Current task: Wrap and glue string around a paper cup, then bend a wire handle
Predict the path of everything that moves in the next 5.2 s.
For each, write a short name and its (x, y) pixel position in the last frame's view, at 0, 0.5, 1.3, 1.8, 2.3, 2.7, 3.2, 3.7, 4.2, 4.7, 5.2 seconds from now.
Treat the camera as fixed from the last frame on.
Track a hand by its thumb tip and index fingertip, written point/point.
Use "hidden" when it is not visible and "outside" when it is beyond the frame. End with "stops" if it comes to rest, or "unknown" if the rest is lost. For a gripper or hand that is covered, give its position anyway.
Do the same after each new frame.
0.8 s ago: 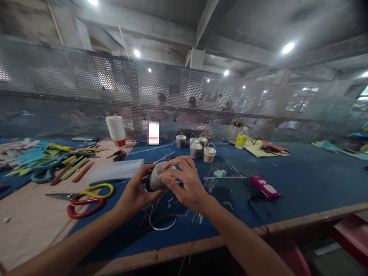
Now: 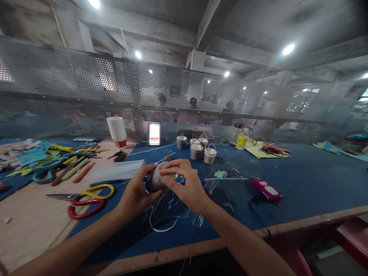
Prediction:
string-wrapped paper cup: (158, 177) (157, 178) (160, 172) (161, 176) (165, 184) (165, 186) (164, 184) (164, 185) (161, 178) (163, 172) (161, 175)
left hand: (164, 185)/(159, 169) (163, 184)/(159, 168) (163, 183)/(160, 165) (161, 190)/(162, 166) (163, 199)/(167, 172) (163, 202)/(168, 174) (162, 199)/(166, 172) (162, 200)/(166, 172) (160, 191)/(164, 168) (159, 186)/(162, 166) (148, 167)/(150, 164)
right hand: (163, 179)/(159, 174) (162, 179)/(163, 178) (167, 173)/(171, 154) (180, 159)/(173, 155) (174, 167)/(173, 165) (175, 173)/(172, 166) (178, 163)/(173, 164) (174, 172)/(172, 169) (177, 163)/(170, 159) (160, 185)/(169, 160) (159, 190)/(163, 163)

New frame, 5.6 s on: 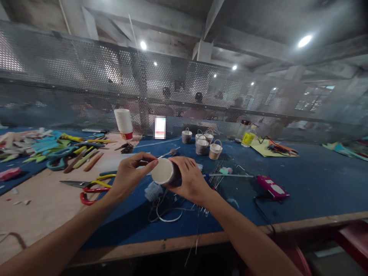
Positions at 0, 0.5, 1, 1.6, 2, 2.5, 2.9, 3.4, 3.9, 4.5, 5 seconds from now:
string-wrapped paper cup: (166, 172) (166, 173) (166, 173) (168, 170) (167, 172) (172, 166) (172, 166) (173, 165) (173, 164) (167, 164) (164, 165)
left hand: (158, 162)/(156, 162) (160, 165)/(157, 165) (159, 164)/(158, 165) (159, 162)/(158, 162) (160, 165)/(157, 166) (159, 164)/(159, 160) (157, 168)/(159, 164) (159, 171)/(159, 160) (170, 178)/(162, 155) (166, 178)/(160, 150) (164, 180)/(163, 150)
right hand: (165, 185)/(167, 161) (167, 184)/(167, 163) (166, 185)/(168, 163) (168, 181)/(171, 159) (171, 180)/(169, 161) (168, 177)/(176, 156) (168, 178)/(177, 156) (167, 178)/(179, 154) (169, 174)/(180, 152) (170, 175)/(177, 155) (168, 179)/(179, 157)

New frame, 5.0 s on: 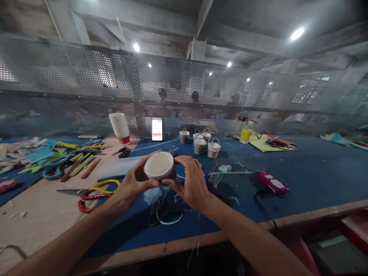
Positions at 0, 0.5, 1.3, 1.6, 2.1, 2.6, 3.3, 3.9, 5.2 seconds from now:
string-wrapped paper cup: (160, 168) (163, 175) (150, 161) (147, 165) (146, 169) (147, 169) (154, 174) (155, 177) (154, 177)
blue hot glue gun: (208, 179) (208, 179) (209, 186) (209, 188) (207, 182) (208, 158) (184, 162) (179, 176) (178, 177)
left hand: (161, 183)/(159, 153) (155, 183)/(163, 158) (150, 163)/(150, 151) (147, 168)/(147, 155) (144, 172)/(146, 161) (144, 172)/(148, 158) (152, 180)/(153, 162) (160, 187)/(155, 164) (160, 185)/(155, 166)
right hand: (164, 181)/(175, 159) (167, 182)/(169, 170) (188, 182)/(187, 181) (207, 182)/(212, 184) (208, 187)/(219, 191) (208, 158)/(207, 164) (180, 173)/(182, 171) (183, 183)/(179, 175) (184, 180)/(183, 176)

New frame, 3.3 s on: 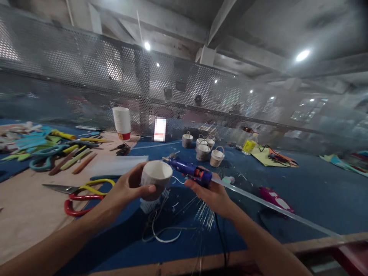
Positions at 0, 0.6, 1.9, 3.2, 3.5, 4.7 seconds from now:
blue hot glue gun: (191, 171) (182, 185) stops
left hand: (154, 186)/(155, 166) (162, 195)/(158, 168) (162, 194)/(157, 170) (161, 192)/(154, 167) stops
right hand: (186, 183)/(187, 180) (185, 193)/(182, 183) (188, 190)/(186, 185) (188, 190)/(187, 187) stops

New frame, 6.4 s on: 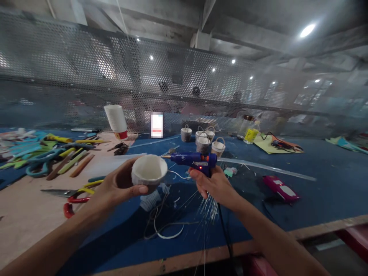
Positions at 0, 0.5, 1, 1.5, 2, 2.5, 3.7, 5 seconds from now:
blue hot glue gun: (195, 161) (193, 163) (192, 167) (192, 167) (192, 167) (192, 167) (192, 169) (200, 157)
left hand: (147, 185)/(147, 160) (147, 190)/(148, 162) stops
right hand: (191, 173)/(191, 182) (192, 175)/(198, 184) (190, 180)/(191, 180) (190, 180)/(190, 180) (190, 181)/(191, 182) (190, 182)/(193, 183) (190, 182)/(192, 182) (197, 171)/(205, 187)

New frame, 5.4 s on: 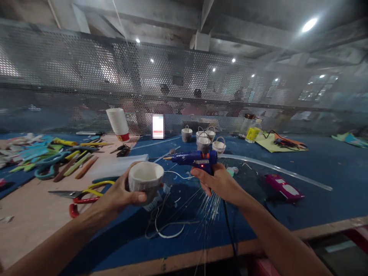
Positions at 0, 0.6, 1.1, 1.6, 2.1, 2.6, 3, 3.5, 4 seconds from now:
string-wrapped paper cup: (145, 181) (149, 186) (146, 187) (149, 188) stops
blue hot glue gun: (197, 159) (193, 164) (191, 165) (189, 168) stops
left hand: (146, 197)/(155, 169) (137, 189)/(157, 170) (125, 190)/(154, 178) (126, 193)/(155, 175) (131, 191)/(154, 173) stops
right hand: (193, 172)/(204, 189) (191, 177)/(198, 187) (189, 180)/(197, 190) (188, 183)/(188, 181) stops

